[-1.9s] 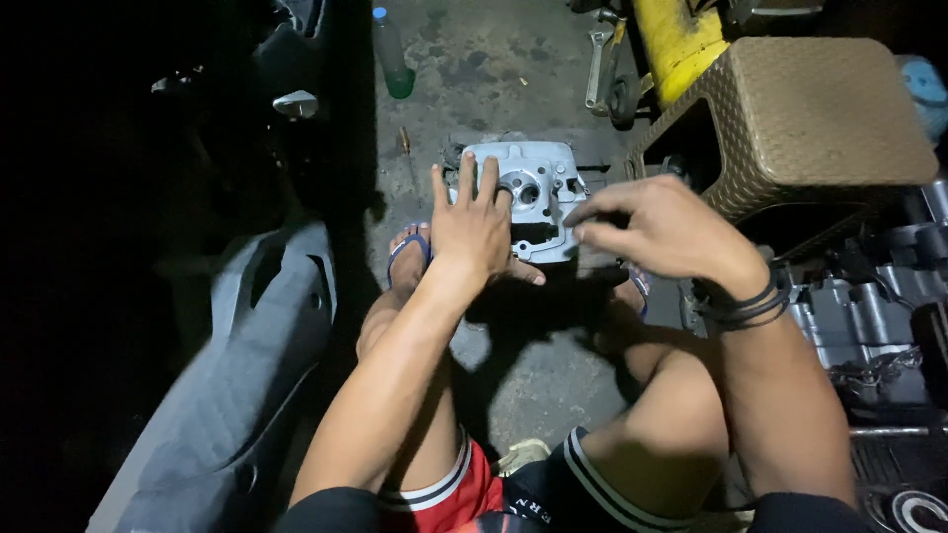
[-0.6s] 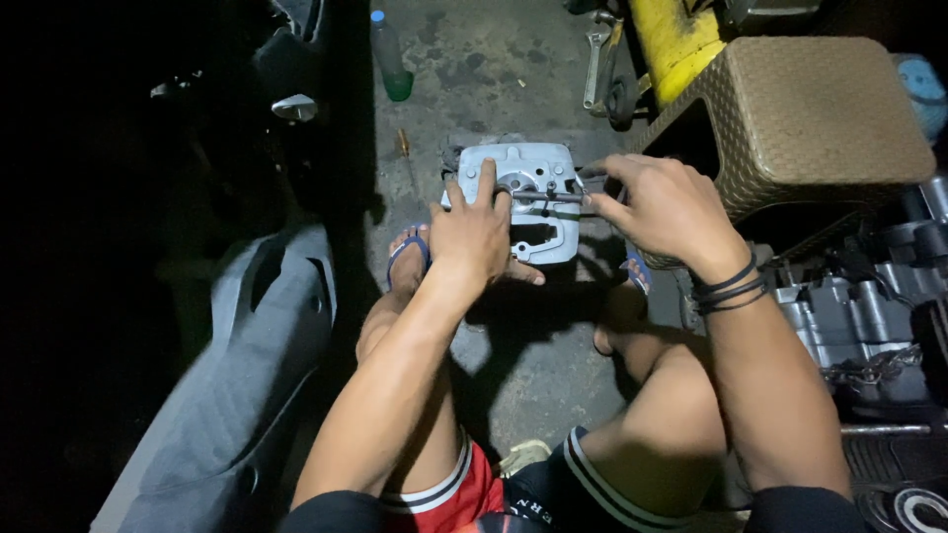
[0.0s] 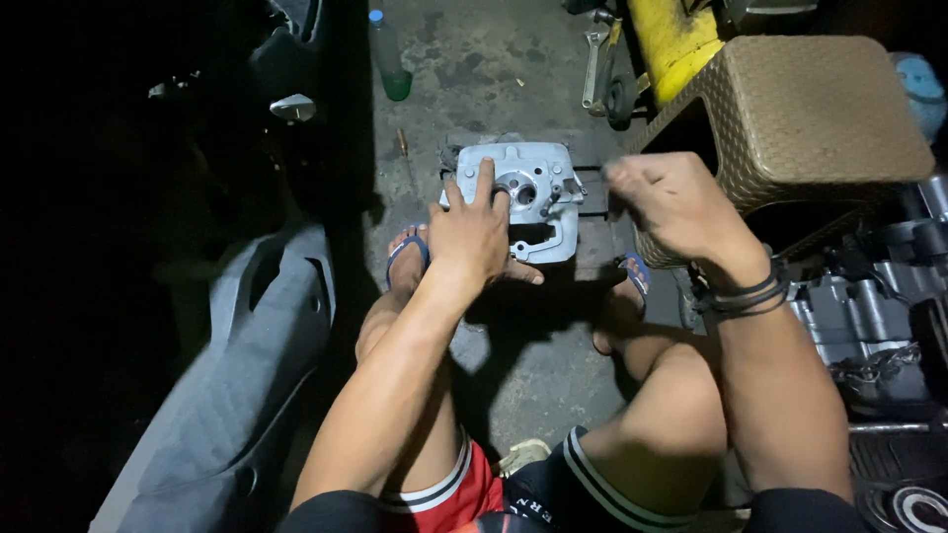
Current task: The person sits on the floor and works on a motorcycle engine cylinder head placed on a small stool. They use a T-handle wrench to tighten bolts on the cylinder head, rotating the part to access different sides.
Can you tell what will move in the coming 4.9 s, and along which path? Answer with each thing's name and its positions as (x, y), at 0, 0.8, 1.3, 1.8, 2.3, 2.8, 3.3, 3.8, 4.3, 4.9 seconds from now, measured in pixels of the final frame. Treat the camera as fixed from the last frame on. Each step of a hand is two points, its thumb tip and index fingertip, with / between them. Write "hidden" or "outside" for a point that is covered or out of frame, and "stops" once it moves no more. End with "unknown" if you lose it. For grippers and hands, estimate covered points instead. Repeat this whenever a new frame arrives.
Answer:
left hand: (508, 238)/(494, 208) (524, 257)/(494, 204) (514, 242)/(496, 205) (529, 268)/(495, 204) (509, 244)/(497, 206) (533, 274)/(495, 200) (536, 279)/(496, 203) (531, 271)/(495, 205) (533, 279)/(495, 203) (511, 243)/(497, 210)
right hand: (614, 171)/(613, 203) (598, 165)/(602, 165) (597, 169)/(601, 164) (596, 171)/(599, 164) (597, 174)/(600, 165) (601, 179)/(599, 166) (597, 186)/(597, 171) (597, 184)/(594, 169) (575, 204)/(581, 169) (551, 215)/(545, 179)

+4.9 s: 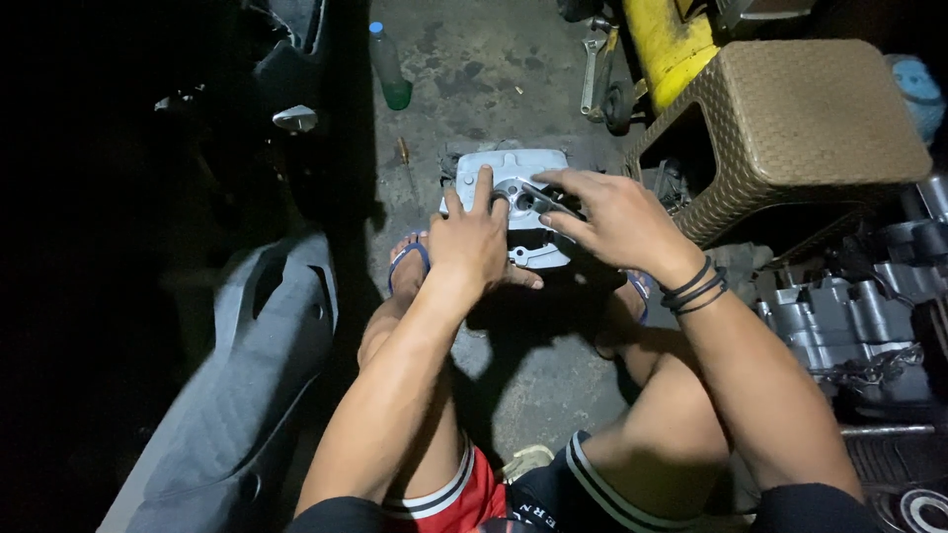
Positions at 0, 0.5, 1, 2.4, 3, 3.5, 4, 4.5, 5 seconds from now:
left hand: (510, 246)/(496, 213) (512, 251)/(495, 210) (513, 250)/(495, 212) (516, 251)/(495, 211) (517, 255)/(496, 210) (515, 254)/(494, 212) (530, 279)/(492, 212) stops
right hand: (549, 218)/(542, 183) (578, 210)/(582, 183) (601, 189)/(597, 196) (606, 180)/(612, 169) (605, 185)/(608, 166) (607, 187)/(607, 170) (608, 190)/(609, 169) (604, 197)/(610, 175) (603, 200)/(608, 178)

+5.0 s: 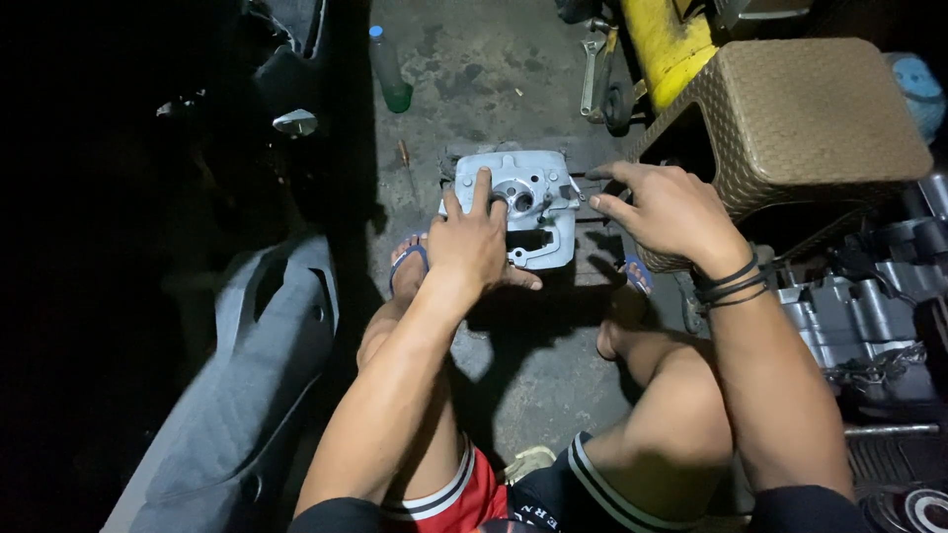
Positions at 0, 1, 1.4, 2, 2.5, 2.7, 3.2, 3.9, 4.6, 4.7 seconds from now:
metal T-handle wrench: (547, 198) (548, 200) (545, 210) (596, 171) (531, 216) (526, 219) (594, 178) (576, 135) (532, 176) (531, 177)
left hand: (530, 279)/(491, 211) (530, 277)/(494, 210) (522, 271)/(489, 195) (470, 204)/(441, 174) (474, 206)/(446, 182) (472, 207)/(445, 181) (473, 211)/(446, 187) (479, 224)/(449, 188) stops
right hand: (602, 200)/(608, 178) (601, 196)/(611, 174) (555, 241)/(552, 176) (619, 145)/(622, 118) (543, 205)/(531, 181) (543, 209)/(529, 186) (608, 157)/(608, 127) (596, 133)/(596, 92) (549, 178)/(553, 168) (551, 179)/(553, 169)

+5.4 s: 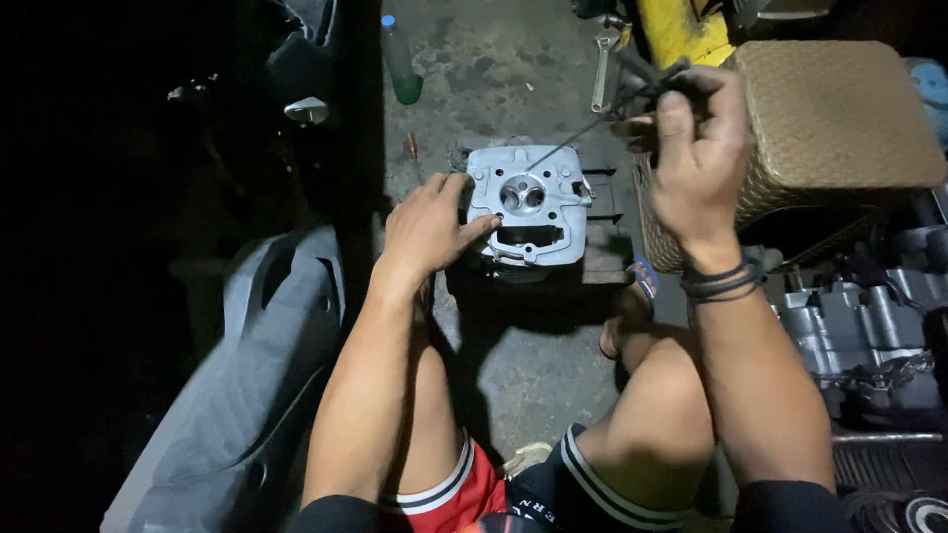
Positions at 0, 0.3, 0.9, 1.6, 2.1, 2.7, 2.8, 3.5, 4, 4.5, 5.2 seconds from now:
metal T-handle wrench: (610, 113) (630, 115) (578, 167) (559, 199) (563, 202) (564, 191) stops
left hand: (492, 222)/(460, 183) (491, 222)/(459, 184) (489, 222)/(463, 185) (479, 230)/(449, 195) (486, 245)/(458, 192) stops
right hand: (662, 99)/(667, 86) (662, 114)/(672, 96) (600, 156)/(603, 139) (595, 206)/(605, 192) (607, 222)/(619, 177) (630, 163)/(635, 206) (634, 165)/(637, 197) (621, 172)/(618, 159) (620, 179)/(616, 164) (623, 183)/(618, 166) (619, 190)/(616, 171)

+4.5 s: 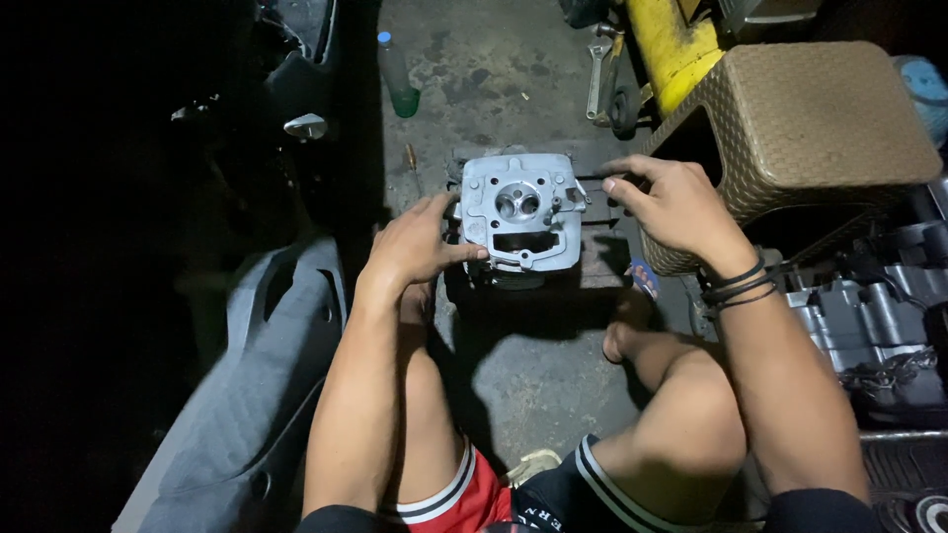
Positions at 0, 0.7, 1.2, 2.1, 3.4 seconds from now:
left hand: (484, 253)/(453, 201) (484, 252)/(451, 200) (483, 247)/(454, 200) (470, 245)/(450, 200) (464, 244)/(448, 202)
right hand: (613, 186)/(608, 169) (609, 193)/(607, 174) (609, 195)/(607, 177) (603, 196)/(602, 179) (597, 202)/(593, 182)

